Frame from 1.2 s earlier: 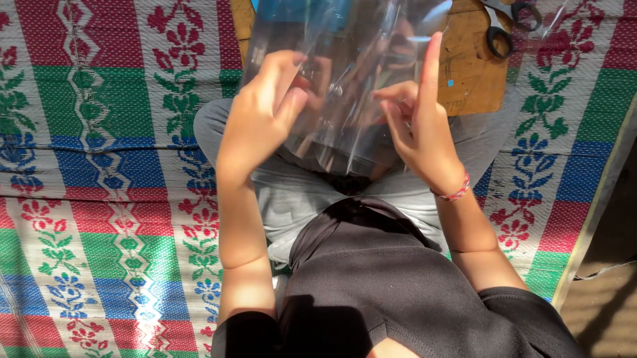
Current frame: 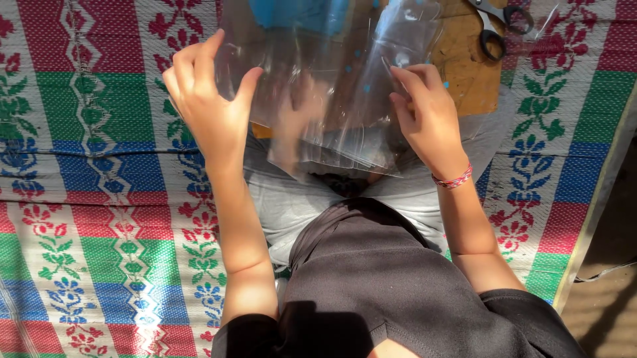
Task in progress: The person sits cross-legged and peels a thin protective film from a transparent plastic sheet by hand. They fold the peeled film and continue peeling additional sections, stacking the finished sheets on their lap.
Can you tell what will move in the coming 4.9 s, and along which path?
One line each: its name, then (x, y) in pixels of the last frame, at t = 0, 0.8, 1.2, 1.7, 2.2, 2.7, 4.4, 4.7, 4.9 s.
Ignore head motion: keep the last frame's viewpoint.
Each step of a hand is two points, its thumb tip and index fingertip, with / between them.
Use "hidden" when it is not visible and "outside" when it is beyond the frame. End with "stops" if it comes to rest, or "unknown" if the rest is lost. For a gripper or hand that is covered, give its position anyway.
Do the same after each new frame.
clear plastic sheet: (323, 75) (328, 79) (338, 82) (332, 80) (326, 79) (320, 79) (327, 80) stops
thin transparent film: hidden hidden hidden (267, 80) (176, 82) (99, 106) hidden hidden hidden
left hand: (257, 66)/(220, 35) (329, 122)/(293, 77) (286, 99)/(284, 80) (247, 99)/(230, 81) (160, 137)/(145, 113) (76, 230)/(42, 201) (290, 106)/(294, 55) (253, 104)/(272, 48) (279, 96)/(287, 51)
right hand: (398, 96)/(393, 71) (403, 99)/(390, 66) (388, 108)/(373, 63) (314, 122)/(304, 58) (313, 114)/(293, 39) (310, 110)/(295, 37) (338, 50)/(330, 19) unknown

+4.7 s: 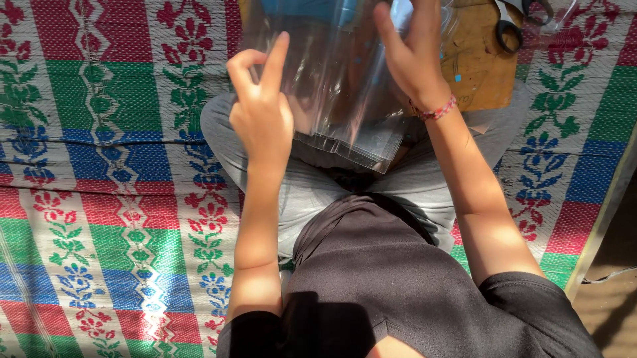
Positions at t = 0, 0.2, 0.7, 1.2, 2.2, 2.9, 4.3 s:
left hand: (260, 96)/(281, 39) (286, 88)/(295, 42) (285, 81)/(292, 37) (259, 78)/(258, 27) (257, 78)/(247, 32) (338, 157)/(349, 120) (354, 168)/(353, 113)

